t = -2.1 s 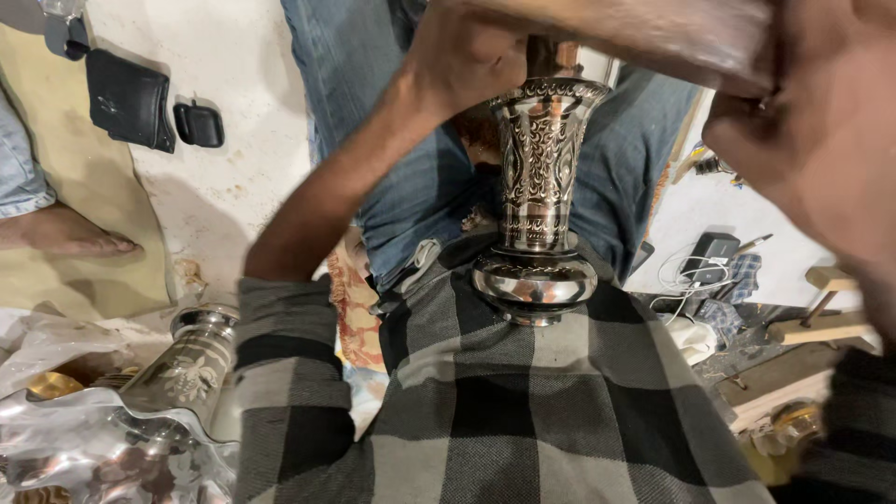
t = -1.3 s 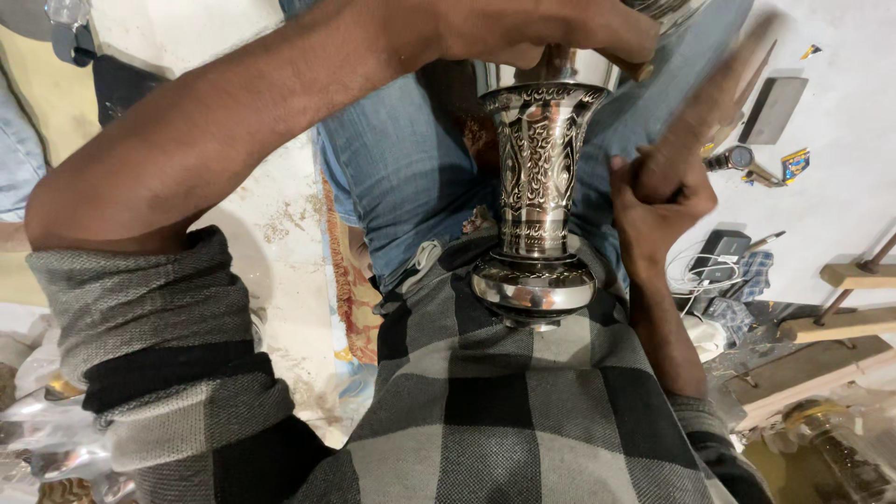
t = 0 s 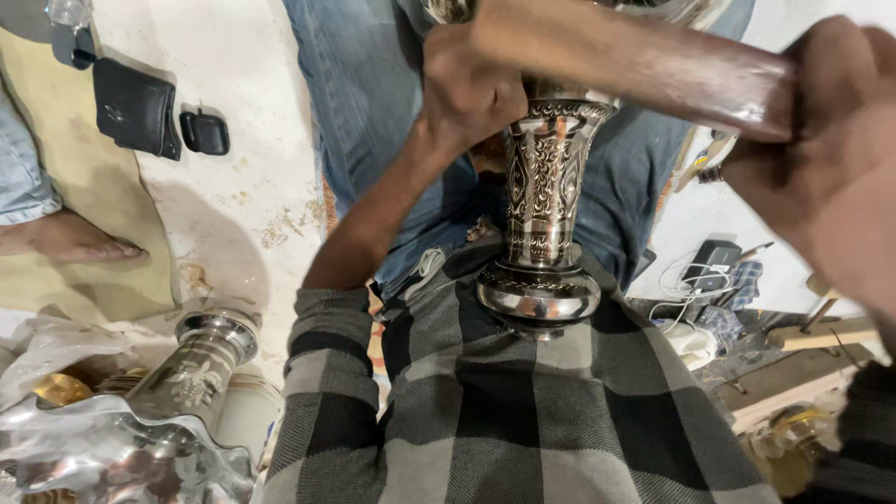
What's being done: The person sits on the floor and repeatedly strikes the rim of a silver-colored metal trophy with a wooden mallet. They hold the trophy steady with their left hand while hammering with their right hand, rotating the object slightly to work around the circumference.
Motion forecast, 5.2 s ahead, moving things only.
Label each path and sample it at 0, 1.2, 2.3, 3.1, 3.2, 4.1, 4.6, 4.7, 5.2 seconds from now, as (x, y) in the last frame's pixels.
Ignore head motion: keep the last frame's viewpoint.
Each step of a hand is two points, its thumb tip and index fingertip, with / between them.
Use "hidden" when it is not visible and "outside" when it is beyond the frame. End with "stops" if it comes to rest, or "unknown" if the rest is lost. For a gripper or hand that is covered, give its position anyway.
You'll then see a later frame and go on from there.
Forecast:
engraved silver metal trophy: (552, 126) (598, 84) (586, 122) (565, 112) (561, 112) (557, 86) (547, 70) (540, 67) (555, 98)
wooden mallet stick: (651, 67) outside (736, 98) (749, 144) (724, 53) outside outside outside outside
small metal chisel: hidden hidden (709, 59) (644, 52) (633, 42) outside hidden hidden hidden
left hand: (510, 59)/(515, 58) outside (633, 18)/(713, 32) (602, 6)/(655, 39) outside outside outside outside (598, 39)/outside
right hand: (746, 145)/(785, 94) outside (630, 168)/(654, 164) (697, 136)/(714, 140) (705, 142)/(730, 141) (694, 23)/outside outside outside (771, 98)/(826, 69)

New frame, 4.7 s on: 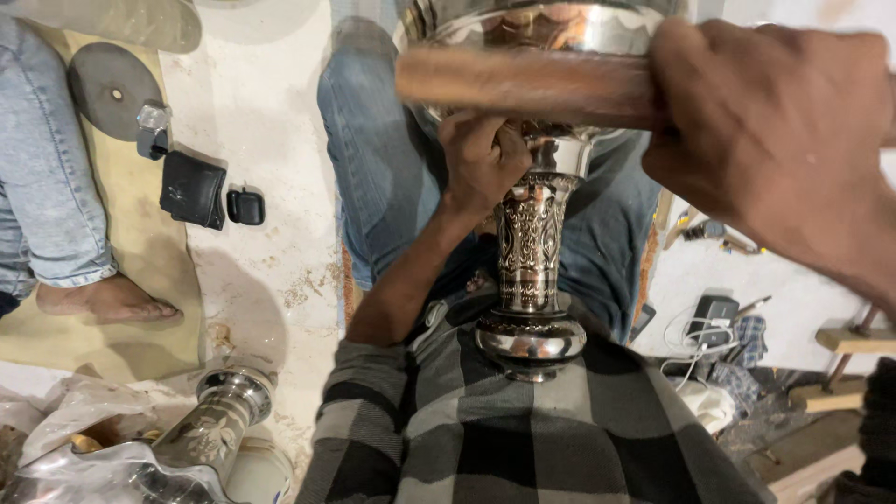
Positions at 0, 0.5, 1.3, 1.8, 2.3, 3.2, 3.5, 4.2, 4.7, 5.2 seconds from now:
engraved silver metal trophy: (538, 182) (549, 202) (548, 219) (539, 229) (530, 226) (534, 182) (549, 171) (541, 193) stops
wooden mallet stick: (553, 87) (721, 113) (620, 207) (629, 217) (630, 223) (642, 113) (609, 68) (623, 80) (737, 189) (644, 156)
small metal chisel: hidden hidden hidden (595, 207) (584, 204) (523, 87) (523, 75) (579, 121) (612, 148) (595, 172)
left hand: (507, 122)/(521, 108) (573, 166)/(586, 122) (559, 156)/(621, 192) (571, 181)/(586, 190) (540, 173)/(582, 186) (513, 84)/(519, 57) (524, 88)/(517, 55) (523, 113)/(554, 84) (564, 109)/(613, 137) (545, 143)/(590, 154)
right hand: (670, 123)/(692, 82) (688, 201)/(716, 184) (592, 238)/(598, 242) (572, 243)/(589, 241) (586, 227)/(602, 229) (608, 184)/(629, 179) (628, 146)/(640, 123) (685, 154)/(718, 106) (627, 194)/(645, 196) (580, 192)/(598, 187)

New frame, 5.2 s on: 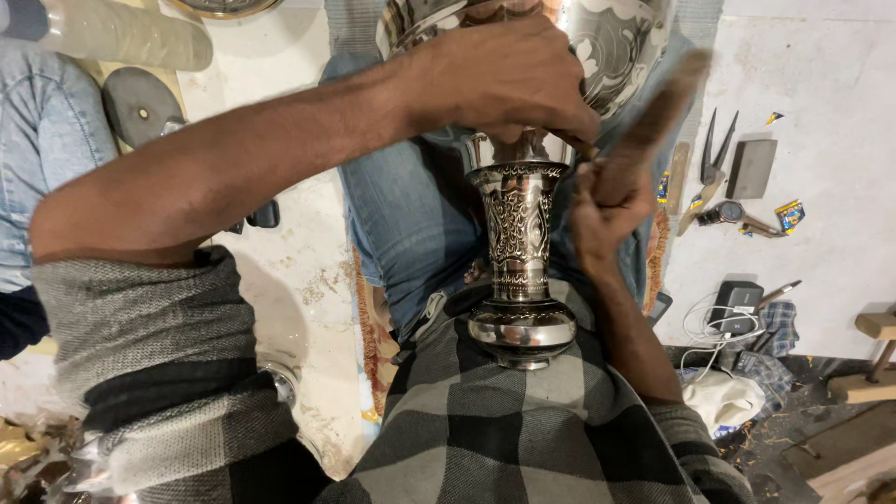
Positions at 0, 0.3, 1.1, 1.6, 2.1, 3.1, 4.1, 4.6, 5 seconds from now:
wooden mallet stick: (648, 129) (664, 130) (549, 96) (520, 75) (597, 81) (617, 142) (528, 98) (592, 106) (627, 199)
small metal chisel: (581, 146) (561, 95) hidden hidden hidden hidden hidden hidden (584, 142)
left hand: (525, 117)/(574, 125) (539, 86)/(565, 73) (484, 124)/(500, 119) (477, 113)/(483, 93) (505, 107)/(532, 95) (526, 100)/(555, 99) (499, 134)/(501, 122) (528, 115)/(550, 104) (546, 120)/(582, 129)
right hand: (579, 172)/(599, 166) (590, 180)/(604, 177) (656, 133)/(681, 106) (632, 135)/(641, 88) (650, 126)/(678, 107) (628, 185)/(659, 171) (639, 148)/(663, 102) (641, 162)/(667, 142) (590, 187)/(610, 181)

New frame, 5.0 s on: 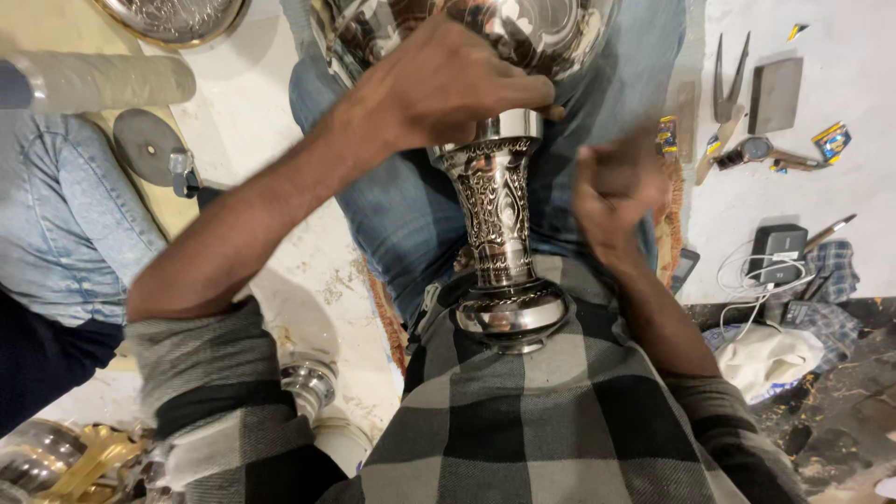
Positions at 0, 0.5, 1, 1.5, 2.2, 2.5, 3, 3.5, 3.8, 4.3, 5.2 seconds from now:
engraved silver metal trophy: (489, 148) (486, 145) (492, 162) (493, 152) (471, 134) (473, 151) (468, 166) (478, 170) (484, 164) (473, 169) (484, 169)
wooden mallet stick: (626, 165) (607, 110) (493, 115) (478, 105) (613, 81) (590, 150) (621, 110) (686, 153) (782, 115) (598, 35) (602, 13)
small metal chisel: (549, 111) (534, 94) hidden hidden (358, 30) outside (546, 35) (565, 81) (571, 49) (453, 47) (483, 40)
left hand: (501, 93)/(543, 97) (479, 86)/(517, 83) (479, 115)/(459, 103) (474, 114)/(453, 92) (370, 39)/(344, 13) (447, 15)/outside (486, 29)/(553, 4) (551, 65)/(588, 64) (494, 37)/(559, 23) (441, 58)/(425, 38) (463, 75)/(461, 21)
right hand: (582, 157)/(602, 148) (585, 149)/(605, 132) (604, 130)/(622, 92) (610, 125)/(631, 88) (560, 160)/(577, 145) (557, 212)/(573, 197) (571, 193)/(588, 178) (619, 185)/(639, 178) (654, 166)/(685, 149) (636, 105)/(650, 67) (651, 70)/(664, 13)

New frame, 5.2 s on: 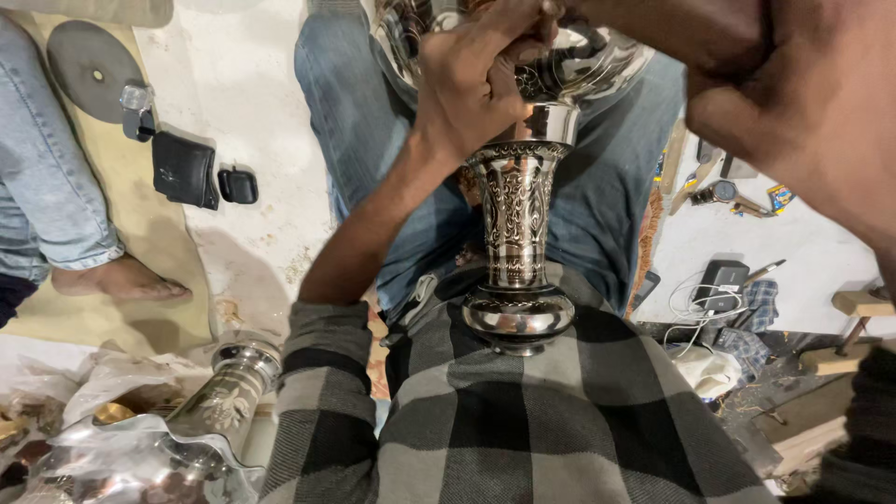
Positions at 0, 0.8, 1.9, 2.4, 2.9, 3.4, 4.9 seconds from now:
wooden mallet stick: (672, 21) (765, 80) outside outside (722, 80) (712, 5) (725, 14)
small metal chisel: (543, 25) (614, 65) hidden hidden (615, 37) hidden outside
left hand: (511, 57)/(530, 2) (566, 60)/(625, 49) (501, 25)/outside (542, 25)/outside (562, 17)/(629, 21) (549, 34)/(572, 2) outside
right hand: (705, 82)/(730, 32) (649, 148)/(677, 148) (757, 71)/outside (742, 91)/outside (659, 185)/(719, 116) (750, 126)/outside (722, 140)/(766, 24)

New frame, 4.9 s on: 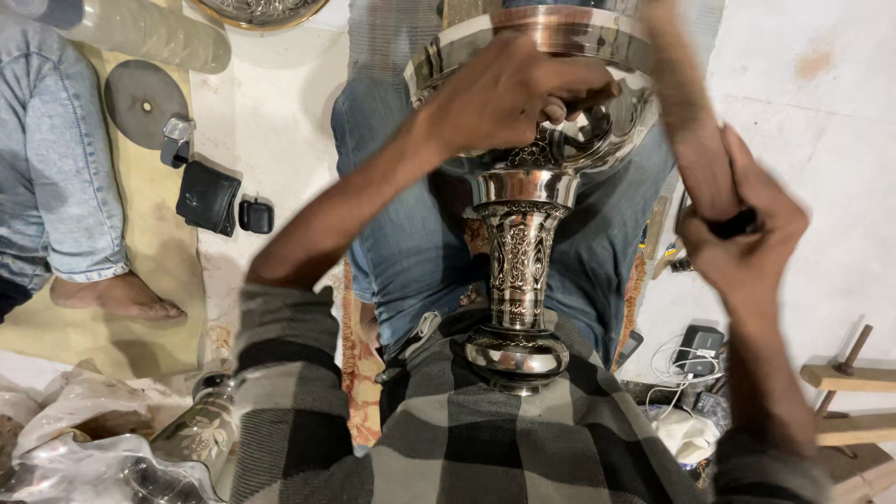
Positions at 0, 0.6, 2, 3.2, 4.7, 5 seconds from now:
wooden mallet stick: (693, 119) (748, 90) (513, 63) (664, 28) (516, 354) (566, 353)
small metal chisel: (595, 95) hidden hidden hidden (477, 222) (475, 235)
left hand: (574, 90)/(602, 91) (541, 89)/(579, 81) (499, 110)/(501, 83) (505, 80)/(543, 65) (476, 218)/(506, 213) (483, 221)/(522, 228)
right hand: (694, 216)/(725, 130) (707, 183)/(729, 123) (681, 94)/(577, 25) (725, 127)/(729, 97) (537, 392)/(558, 333) (542, 394)/(569, 360)

